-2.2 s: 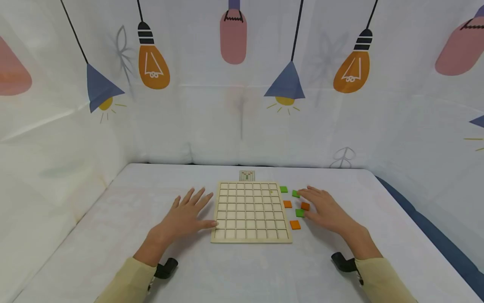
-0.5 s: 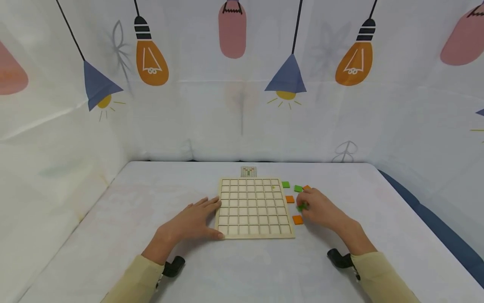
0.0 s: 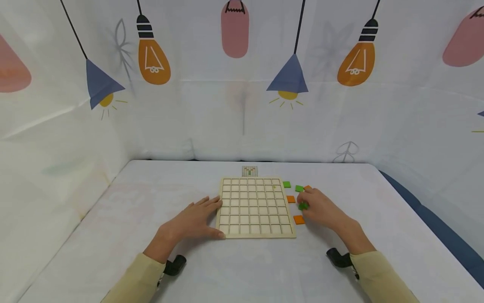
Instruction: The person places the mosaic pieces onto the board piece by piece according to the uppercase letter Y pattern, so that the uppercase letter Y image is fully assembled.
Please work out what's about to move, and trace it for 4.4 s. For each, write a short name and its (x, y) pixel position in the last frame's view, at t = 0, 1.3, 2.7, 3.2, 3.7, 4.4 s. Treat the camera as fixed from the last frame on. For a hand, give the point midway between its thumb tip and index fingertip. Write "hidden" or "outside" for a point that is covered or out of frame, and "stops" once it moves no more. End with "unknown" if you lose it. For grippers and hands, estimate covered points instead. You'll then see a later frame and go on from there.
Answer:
green square mosaic tile: (303, 206) (291, 204) (259, 216) (254, 218) stops
right hand: (305, 211) (293, 209) (261, 221) stops

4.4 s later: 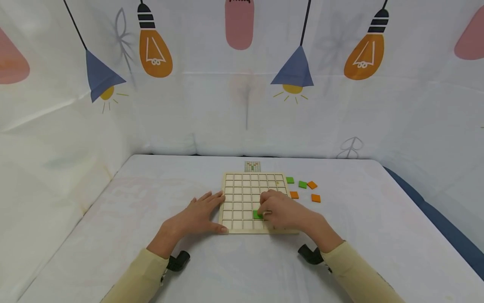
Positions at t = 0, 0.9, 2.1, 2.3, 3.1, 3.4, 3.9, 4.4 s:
green square mosaic tile: (302, 184) (302, 184) (302, 186) (303, 185) (304, 188) (302, 188) (292, 189) (281, 191)
right hand: (262, 219) (276, 201) (300, 189) (303, 188) (306, 191) (304, 192) (294, 193) (282, 196)

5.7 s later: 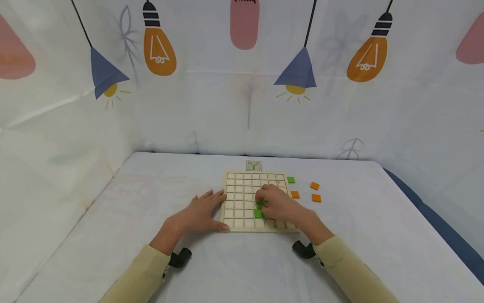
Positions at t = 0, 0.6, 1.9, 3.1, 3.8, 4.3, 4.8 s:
right hand: (262, 208) (259, 209) (269, 204) (291, 185) (293, 187) (294, 187) (289, 187)

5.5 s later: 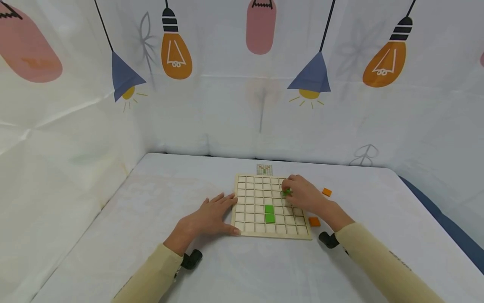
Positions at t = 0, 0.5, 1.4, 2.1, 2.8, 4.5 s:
green square mosaic tile: (287, 193) (278, 197) (270, 200) stops
right hand: (288, 197) (279, 202) (271, 204) (273, 206) (287, 203) (307, 198)

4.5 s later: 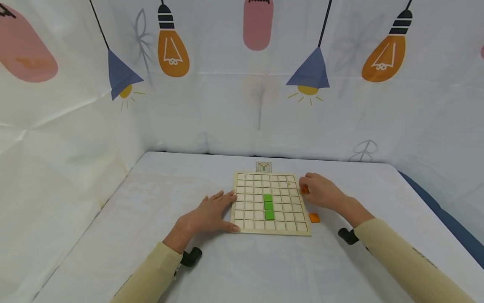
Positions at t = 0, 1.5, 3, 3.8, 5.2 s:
orange square mosaic tile: (305, 189) (269, 185) (250, 181) stops
right hand: (307, 195) (269, 191) (249, 186) (253, 188) (290, 200)

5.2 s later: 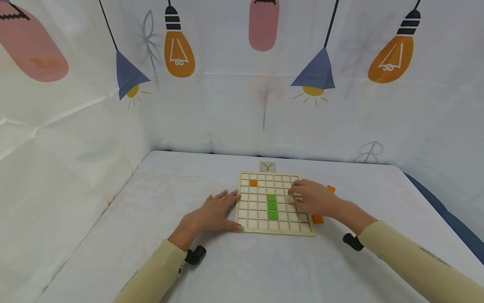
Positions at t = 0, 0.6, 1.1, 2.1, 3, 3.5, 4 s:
orange square mosaic tile: (318, 219) (318, 219) (317, 218) (317, 215) (301, 204) (289, 197) (279, 191)
right hand: (294, 201) (310, 214) (321, 224) (323, 221) (304, 208) (292, 202) (282, 196)

